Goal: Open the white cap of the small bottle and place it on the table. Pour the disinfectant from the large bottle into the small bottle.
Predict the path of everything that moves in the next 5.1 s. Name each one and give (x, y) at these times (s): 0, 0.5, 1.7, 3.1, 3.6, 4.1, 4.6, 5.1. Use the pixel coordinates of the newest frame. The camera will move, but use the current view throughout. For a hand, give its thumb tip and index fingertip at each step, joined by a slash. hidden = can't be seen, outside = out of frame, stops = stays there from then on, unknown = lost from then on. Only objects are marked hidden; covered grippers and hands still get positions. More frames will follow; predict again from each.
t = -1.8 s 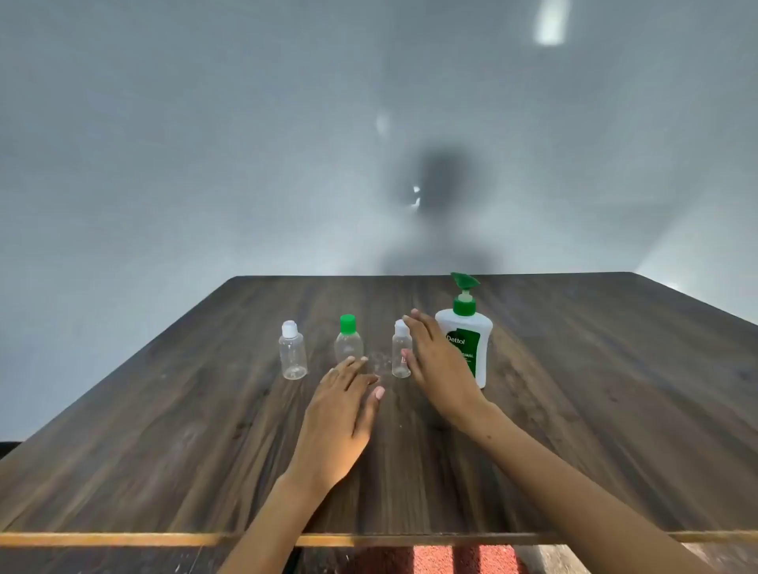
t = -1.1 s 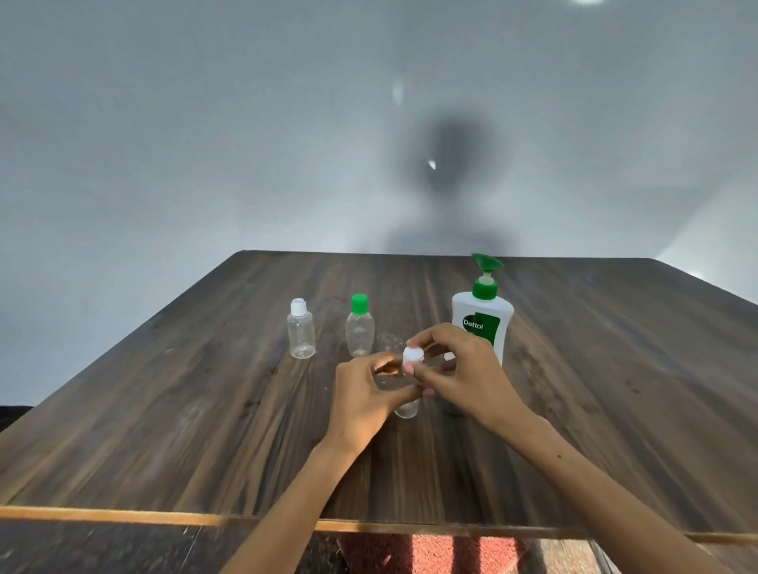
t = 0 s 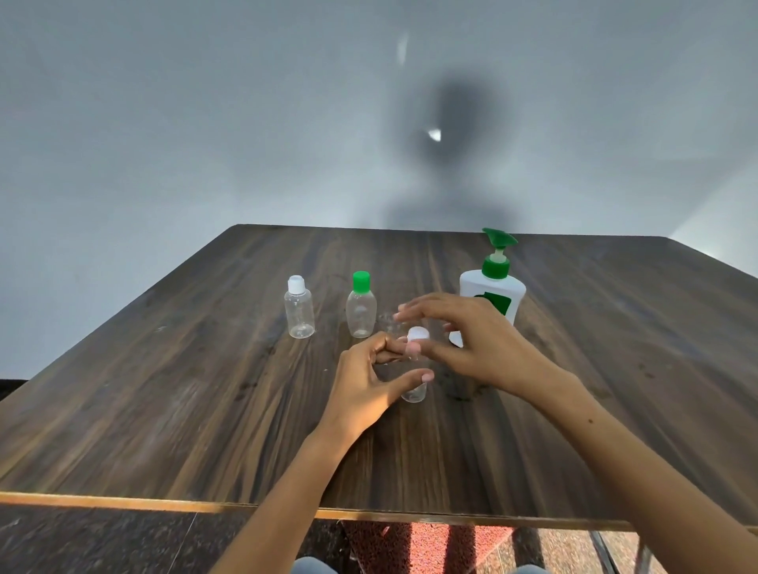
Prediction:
small clear plastic bottle with red label: (415, 374) (415, 375) (413, 370) (416, 369) (417, 372) (435, 319) (445, 315) (450, 307)
white bottle cap: (418, 337) (418, 339) (521, 371) (535, 394) stops
white and green Dettol pump bottle: (491, 301) (491, 301) (491, 301) (487, 341) (492, 354) stops
left hand: (430, 372)/(416, 351) (429, 371)/(418, 344) (428, 375)/(413, 344) (434, 380)/(416, 348) (435, 381)/(419, 351) (449, 325)/(439, 296) (469, 314)/(454, 283) (484, 310)/(455, 277)
right hand: (405, 341)/(397, 320) (415, 342)/(396, 327) (508, 376)/(528, 368) (476, 344)/(493, 312) (493, 348)/(505, 287) (504, 283)/(498, 261) (505, 279)/(482, 246) (507, 285)/(479, 255)

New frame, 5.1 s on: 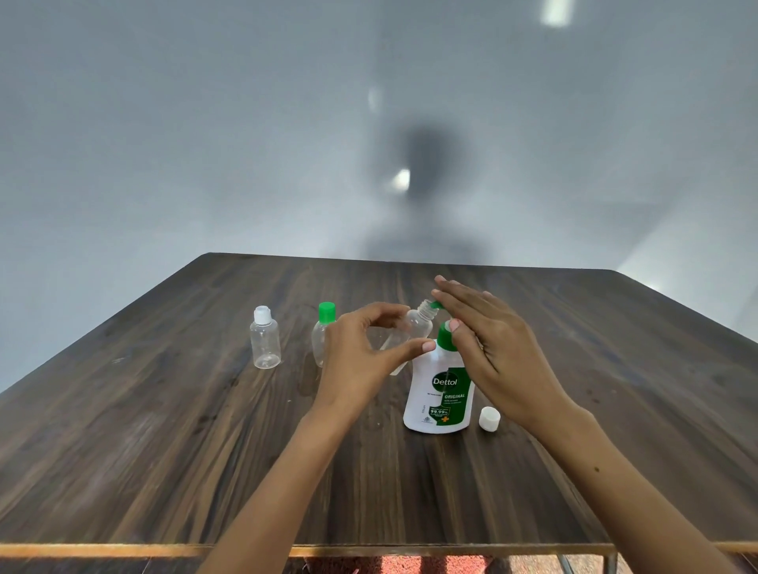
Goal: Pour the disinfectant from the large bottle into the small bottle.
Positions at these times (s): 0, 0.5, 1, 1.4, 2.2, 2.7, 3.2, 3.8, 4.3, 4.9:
right hand: (455, 317)/(432, 288) (453, 318)/(432, 298) (458, 318)/(430, 300) (456, 320)/(431, 300) (458, 319)/(431, 295) (457, 316)/(432, 292) (455, 312)/(434, 287) (454, 312)/(431, 289) (447, 319)/(432, 292) (439, 311)/(426, 293)

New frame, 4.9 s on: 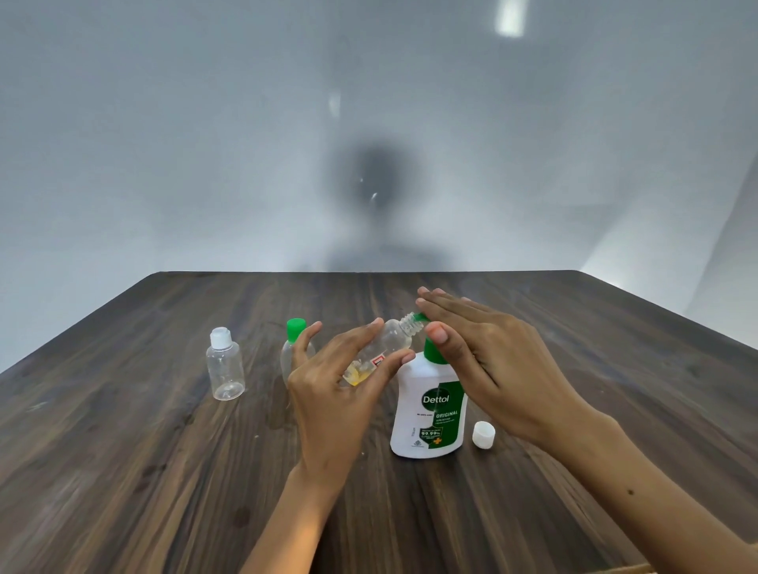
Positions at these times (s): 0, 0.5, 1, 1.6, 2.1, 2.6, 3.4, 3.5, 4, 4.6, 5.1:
right hand: (431, 320)/(409, 300) (429, 339)/(409, 302) (429, 333)/(409, 298) (427, 339)/(412, 299) (419, 337)/(410, 301) (420, 342)/(408, 304) (418, 340)/(410, 297) (419, 334)/(409, 299) (423, 339)/(408, 303) (415, 340)/(408, 301) (415, 346)/(407, 304)

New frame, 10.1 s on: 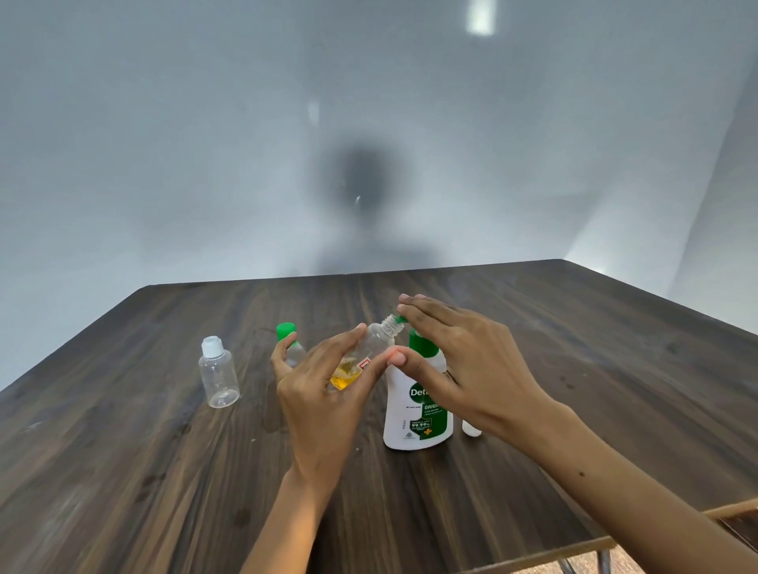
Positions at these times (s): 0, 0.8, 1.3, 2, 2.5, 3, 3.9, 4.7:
right hand: (387, 339)/(393, 309) (389, 338)/(393, 304) (385, 335)/(396, 302) (385, 331)/(392, 299) (376, 350)/(395, 311) (381, 340)/(397, 304) (375, 350)/(396, 310) (379, 345)/(391, 305)

